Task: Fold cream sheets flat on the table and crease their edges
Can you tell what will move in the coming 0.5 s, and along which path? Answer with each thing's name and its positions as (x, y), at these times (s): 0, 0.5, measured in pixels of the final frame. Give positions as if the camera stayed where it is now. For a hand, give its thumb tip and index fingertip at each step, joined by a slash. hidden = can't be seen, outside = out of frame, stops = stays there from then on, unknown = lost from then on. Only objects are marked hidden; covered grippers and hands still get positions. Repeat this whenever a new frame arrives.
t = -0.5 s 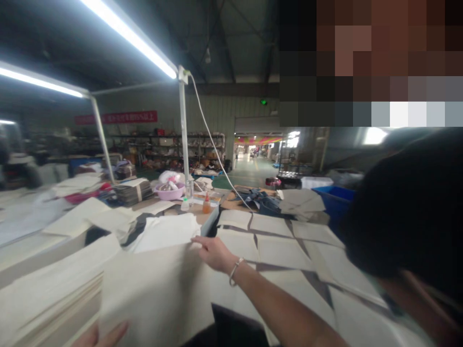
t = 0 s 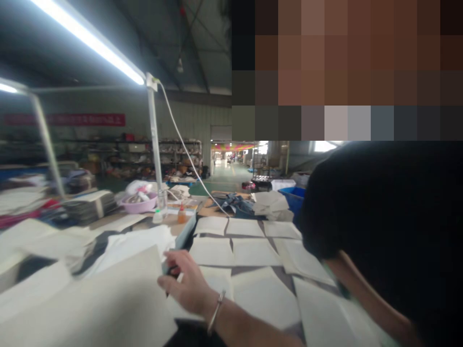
cream sheets held together: (101, 310) outside
right hand: (159, 286)/(162, 263) outside

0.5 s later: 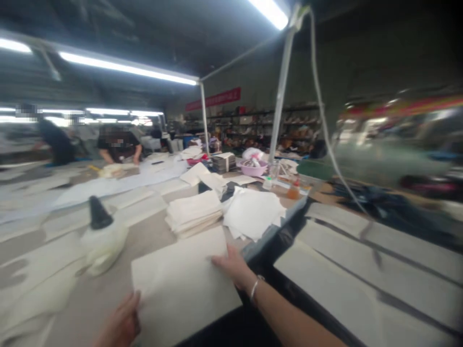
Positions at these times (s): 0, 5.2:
cream sheets held together: (184, 287) (190, 244)
right hand: (210, 258)/(211, 248) (193, 267)/(195, 248)

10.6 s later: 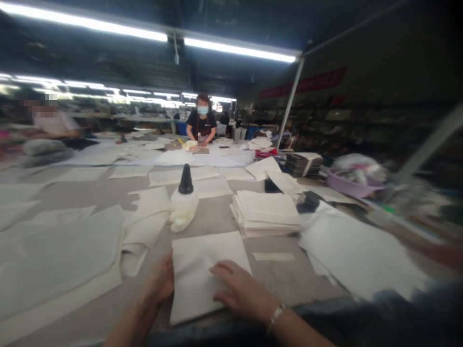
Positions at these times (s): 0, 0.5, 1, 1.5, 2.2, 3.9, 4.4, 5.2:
left hand: (182, 252)/(189, 246) (182, 255)/(192, 250) (180, 271)/(177, 269) (181, 264)/(177, 259) (190, 256)/(187, 263) (179, 259)/(180, 272) (184, 261)/(180, 271) unknown
right hand: (218, 301)/(210, 273) (200, 318)/(194, 305) (202, 316)/(195, 304) (204, 310)/(194, 300) (207, 283)/(200, 272) (237, 256)/(235, 243) (235, 252)/(232, 254) (235, 250)/(233, 238)

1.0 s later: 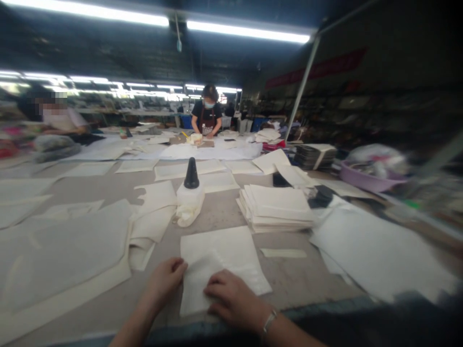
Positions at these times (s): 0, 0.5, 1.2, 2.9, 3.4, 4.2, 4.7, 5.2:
left hand: (187, 267)/(185, 264) (188, 260)/(184, 254) (197, 252)/(194, 258) (186, 255)/(187, 267) (191, 257)/(187, 266) unknown
right hand: (211, 314)/(204, 301) (213, 307)/(202, 297) (215, 280)/(208, 268) (246, 253)/(243, 240) (243, 248)/(240, 250) (244, 247)/(241, 235) (249, 255)/(243, 254) (251, 257)/(253, 262)

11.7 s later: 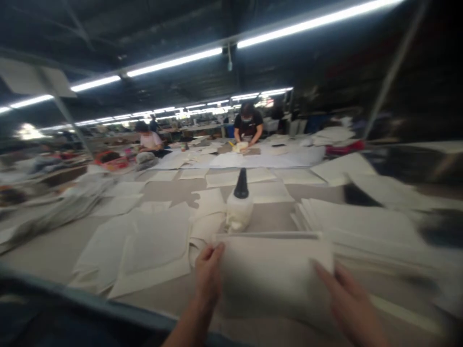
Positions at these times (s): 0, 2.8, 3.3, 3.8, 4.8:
cream sheets held together: (273, 277) (281, 269) (286, 277) (279, 279) (278, 286)
right hand: (319, 265)/(314, 258) (342, 263)/(340, 267) (335, 261)/(329, 254) (330, 261)/(327, 255) (325, 260)/(322, 256)

